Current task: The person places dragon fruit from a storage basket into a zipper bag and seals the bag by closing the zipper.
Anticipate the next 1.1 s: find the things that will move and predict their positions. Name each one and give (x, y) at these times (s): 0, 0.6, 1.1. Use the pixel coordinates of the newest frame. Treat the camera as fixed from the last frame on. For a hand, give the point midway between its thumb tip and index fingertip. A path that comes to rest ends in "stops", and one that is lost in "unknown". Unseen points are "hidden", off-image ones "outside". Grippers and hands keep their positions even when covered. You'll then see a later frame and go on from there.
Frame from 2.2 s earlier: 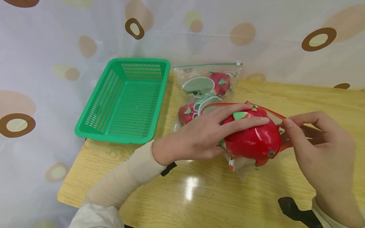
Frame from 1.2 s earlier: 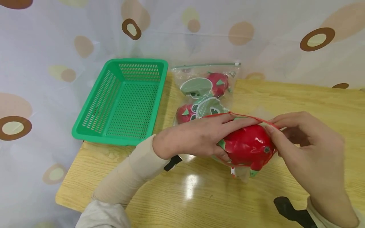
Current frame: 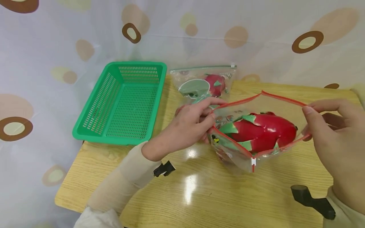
red dragon fruit with green tips: (262, 132) (270, 137) hidden
clear bag with red zipper: (256, 133) (266, 133) hidden
left hand: (224, 110) (238, 96) unknown
right hand: (304, 109) (296, 114) unknown

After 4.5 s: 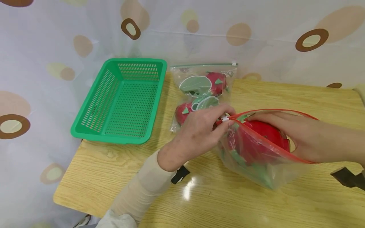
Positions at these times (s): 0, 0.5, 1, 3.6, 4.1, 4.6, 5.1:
red dragon fruit with green tips: (262, 139) (268, 128) (263, 130) (246, 128) (244, 120) (251, 115) (260, 122)
clear bag with red zipper: (266, 148) (264, 143) (260, 139) (261, 127) (259, 115) (264, 111) (277, 119)
left hand: (236, 121) (236, 119) (231, 119) (219, 119) (222, 124) (236, 129) (251, 139)
right hand: (257, 137) (262, 131) (257, 132) unknown

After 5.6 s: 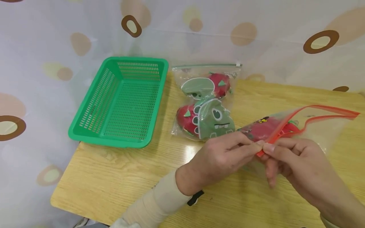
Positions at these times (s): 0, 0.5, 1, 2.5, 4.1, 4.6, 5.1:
red dragon fruit with green tips: (271, 131) (268, 133) (266, 134) (262, 144) (243, 131) (250, 119) hidden
clear bag with red zipper: (290, 130) (285, 129) (279, 128) (285, 144) (266, 138) (263, 129) hidden
second red dragon fruit: hidden hidden hidden hidden (248, 157) (248, 146) hidden
left hand: (261, 148) (264, 156) (270, 160) (258, 134) (228, 117) (243, 105) unknown
right hand: (265, 152) (278, 148) (282, 137) (267, 132) unknown

